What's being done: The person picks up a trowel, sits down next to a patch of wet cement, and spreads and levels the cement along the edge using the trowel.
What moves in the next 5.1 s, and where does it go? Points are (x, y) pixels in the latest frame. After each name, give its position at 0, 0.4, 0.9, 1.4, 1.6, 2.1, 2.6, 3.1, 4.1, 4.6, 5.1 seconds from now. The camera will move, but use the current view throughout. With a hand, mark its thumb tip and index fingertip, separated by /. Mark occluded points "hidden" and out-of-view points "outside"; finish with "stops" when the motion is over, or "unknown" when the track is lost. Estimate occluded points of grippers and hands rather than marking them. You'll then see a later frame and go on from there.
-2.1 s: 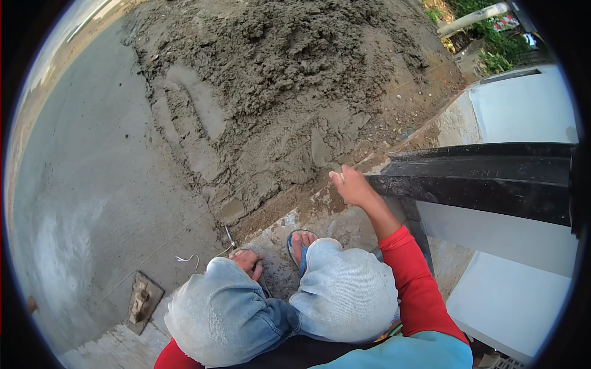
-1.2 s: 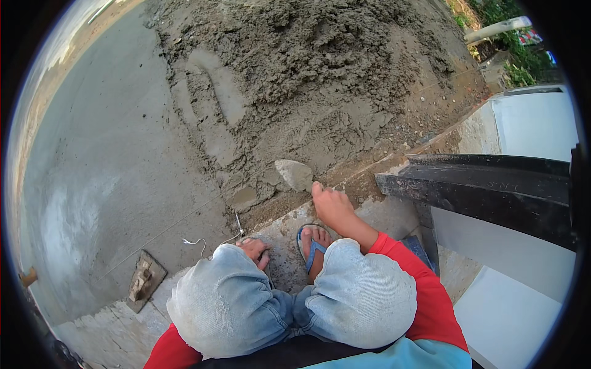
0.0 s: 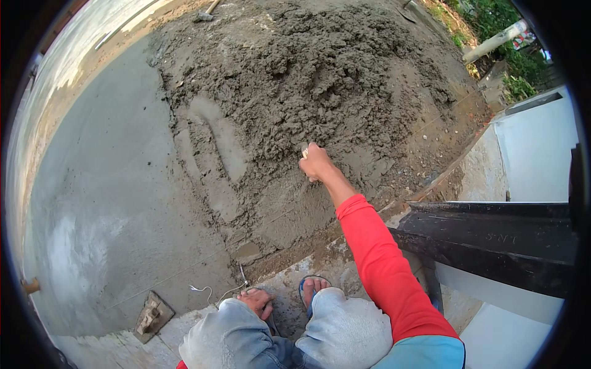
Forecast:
pointed steel trowel with wooden handle: (305, 149) (319, 173) (259, 227) (276, 225) (258, 248) (257, 225) (280, 215) (241, 248) (247, 263) (258, 251) (345, 202)
right hand: (305, 161)/(311, 153) (312, 184)/(322, 170) (278, 250)/(288, 239) (284, 243)/(298, 248) (273, 256)/(290, 254) (269, 248)/(286, 245) (299, 231)/(310, 222) (262, 262)/(268, 251) (266, 271)/(273, 259) (278, 269)/(286, 261) (343, 221)/(348, 233)

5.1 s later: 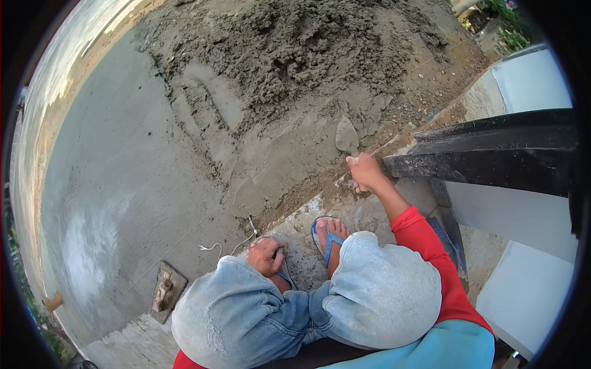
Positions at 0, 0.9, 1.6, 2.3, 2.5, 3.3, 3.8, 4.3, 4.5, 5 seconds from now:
pointed steel trowel with wooden handle: (347, 139) (290, 185) (340, 162) (349, 140) (369, 131) (333, 77) (312, 107) (276, 152) (278, 170) (278, 218)
left hand: (280, 253)/(283, 245) (273, 253)/(276, 246) (274, 253)/(276, 247) (273, 254)/(276, 247) (275, 255)/(277, 248) (278, 264)/(279, 255) (277, 263)/(278, 248) (257, 279)/(254, 270) stops
right hand: (348, 159)/(355, 172) (317, 201)/(319, 195) (343, 176)/(352, 179) (356, 150)/(360, 165) (364, 139)/(365, 148) (332, 82)/(338, 77) (312, 105)/(307, 102) (309, 178)/(301, 159) (313, 185)/(305, 169) (292, 206)/(293, 199)

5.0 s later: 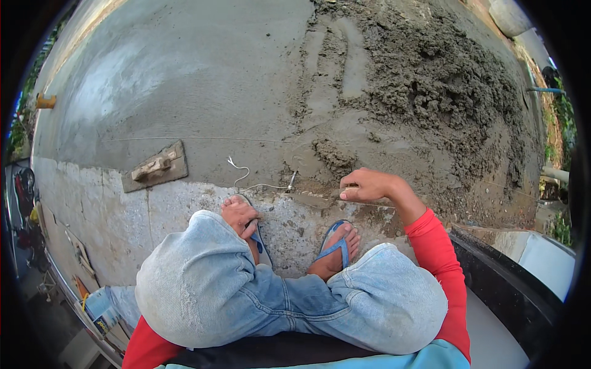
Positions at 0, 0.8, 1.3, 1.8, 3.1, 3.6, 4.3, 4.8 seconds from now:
pointed steel trowel with wooden handle: (323, 195) (347, 176) (332, 199) (318, 199) (371, 189) (351, 173) (348, 164) (348, 162)
short white string tied to a nail: (246, 173) (246, 173) (246, 173) (246, 173) (246, 173) (246, 171) (275, 188) hidden
left hand: (253, 226)/(258, 216) (250, 227)/(257, 216) (250, 226)/(256, 216) (249, 225)/(255, 216) (254, 215)/(259, 204) (276, 193)/(277, 185) (281, 190)/(269, 191) (190, 187)/(195, 207)
right hand: (344, 196)/(345, 191) (377, 182)/(381, 175) (359, 202)/(366, 192) (342, 214)/(339, 198) (376, 219)/(386, 206) (359, 209)/(370, 198) (347, 205)/(358, 195) (343, 202)/(354, 192)

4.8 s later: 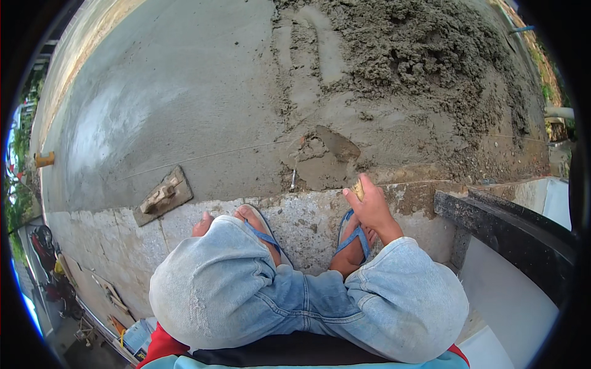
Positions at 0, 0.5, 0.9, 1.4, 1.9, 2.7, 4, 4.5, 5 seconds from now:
pointed steel trowel with wooden handle: (343, 150) (322, 169) (320, 178) (303, 197) (315, 184) (300, 168) (319, 147) (310, 185) (301, 193)
short white string tied to a nail: hidden hidden hidden (225, 211) (242, 213) stops
left hand: (195, 211)/(204, 229) (157, 284)/(165, 288) (161, 260)/(166, 263) (258, 232)/(256, 227) (269, 238)/(272, 230) stops
right hand: (347, 192)/(356, 178) (353, 204)/(347, 184) (343, 193)/(348, 186) (339, 208)/(335, 186) (330, 205)/(338, 206) (325, 188)/(325, 171) (336, 172)/(340, 158) (337, 204)/(340, 184) (331, 214)/(333, 195)

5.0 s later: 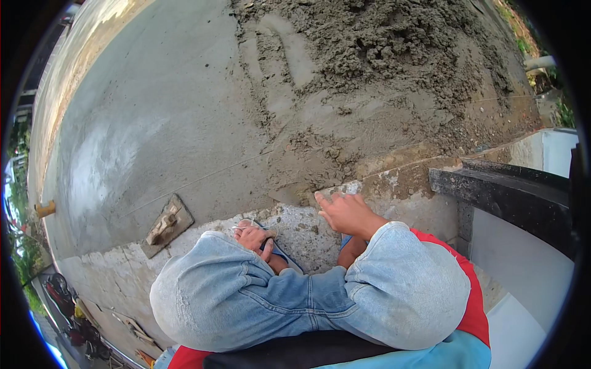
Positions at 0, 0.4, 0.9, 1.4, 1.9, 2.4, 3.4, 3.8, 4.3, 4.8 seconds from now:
pointed steel trowel with wooden handle: (295, 195) (331, 172) (351, 171) (333, 144) (345, 122) (307, 145) (390, 159) (325, 177) (355, 174) (411, 150)
right hand: (328, 211)/(327, 191) (355, 196)/(360, 177) (366, 193)/(373, 188) (340, 171)/(348, 164) (364, 135)/(369, 145) (331, 153)/(342, 151) (389, 174)/(385, 186) (335, 202)/(346, 197) (364, 189)/(368, 191) (404, 168)/(406, 177)

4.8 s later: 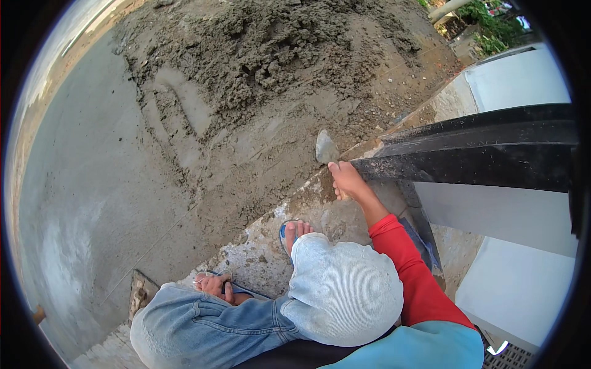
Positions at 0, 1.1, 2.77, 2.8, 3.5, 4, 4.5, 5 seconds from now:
pointed steel trowel with wooden handle: (327, 152) (291, 85) (328, 152) (326, 151) (322, 166) (333, 156) (322, 163) (257, 208)
right hand: (325, 171)/(332, 178) (287, 97)/(297, 96) (329, 173)/(338, 173) (329, 173)/(336, 175) (324, 193)/(332, 191) (329, 188)/(338, 185) (327, 188)/(334, 180) (285, 227)/(287, 215)

